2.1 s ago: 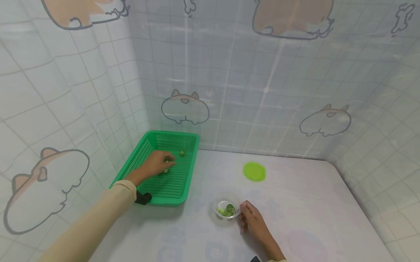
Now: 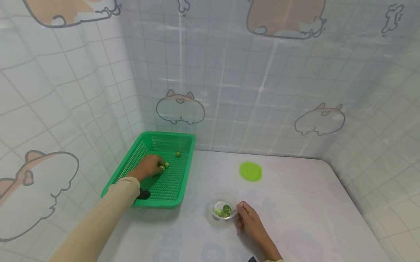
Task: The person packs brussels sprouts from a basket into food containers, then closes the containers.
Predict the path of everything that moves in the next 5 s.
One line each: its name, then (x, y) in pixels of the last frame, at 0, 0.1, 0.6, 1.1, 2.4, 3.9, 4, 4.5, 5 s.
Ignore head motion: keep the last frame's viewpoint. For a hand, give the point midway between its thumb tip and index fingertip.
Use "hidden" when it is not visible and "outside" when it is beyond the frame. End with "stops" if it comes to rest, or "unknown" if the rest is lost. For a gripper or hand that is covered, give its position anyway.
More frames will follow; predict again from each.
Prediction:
pale green brussels sprout: (162, 168) (162, 168) (163, 167) (165, 165) (185, 165) (215, 193) (216, 194) (221, 199) (221, 202)
left hand: (157, 168) (157, 168) (157, 166) (159, 163) (179, 164) (210, 194) (212, 196) (217, 202) (217, 204)

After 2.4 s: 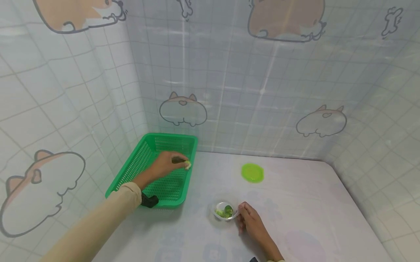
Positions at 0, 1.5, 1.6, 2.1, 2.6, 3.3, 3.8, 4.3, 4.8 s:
pale green brussels sprout: (188, 165) (217, 193) (217, 194) (222, 199) (223, 202) (221, 204) (221, 208) (219, 205) (219, 205)
left hand: (182, 164) (212, 194) (213, 196) (218, 202) (219, 204) (217, 209) (216, 212) (217, 207) (215, 198)

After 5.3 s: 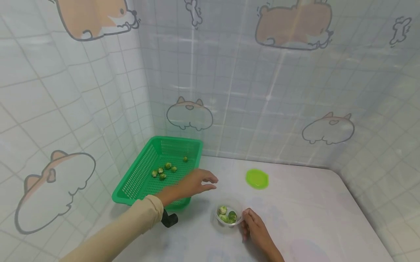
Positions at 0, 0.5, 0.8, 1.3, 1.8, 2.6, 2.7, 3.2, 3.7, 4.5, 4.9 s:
left hand: (211, 187) (199, 175) (191, 168) (182, 165) (174, 164) (170, 167) (170, 168) (170, 171) (170, 170) (169, 168) (170, 165)

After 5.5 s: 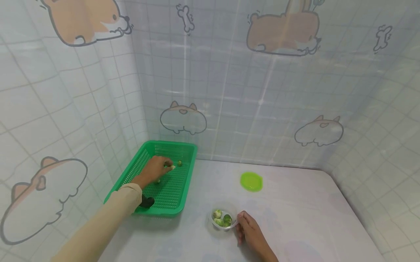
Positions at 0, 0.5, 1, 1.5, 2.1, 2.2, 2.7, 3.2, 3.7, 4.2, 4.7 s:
small pale brussels sprout: (173, 167) (177, 165) (187, 167) (201, 175) (216, 192) (217, 194) (227, 208) (230, 219) (230, 222) stops
left hand: (167, 168) (170, 166) (182, 168) (195, 177) (210, 194) (212, 196) (221, 210) (226, 223) (226, 226) (226, 225) (224, 218)

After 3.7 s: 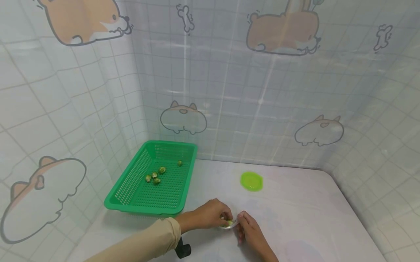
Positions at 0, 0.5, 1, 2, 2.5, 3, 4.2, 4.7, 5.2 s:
left hand: (225, 226) (225, 225) (224, 218) (206, 196) (191, 187) (177, 181) (153, 172) (151, 174) (151, 180)

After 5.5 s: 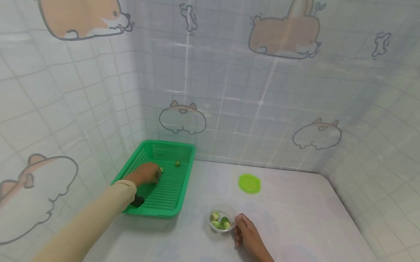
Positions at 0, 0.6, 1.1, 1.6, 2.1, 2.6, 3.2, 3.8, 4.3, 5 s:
dark green brussels sprout: (157, 179) (158, 177) (157, 172) (162, 170) (175, 171) (189, 178) (206, 189) (219, 205) (221, 215) (223, 217)
left hand: (151, 182) (150, 181) (154, 175) (160, 174) (173, 176) (188, 183) (203, 194) (216, 210) (219, 220) (220, 225)

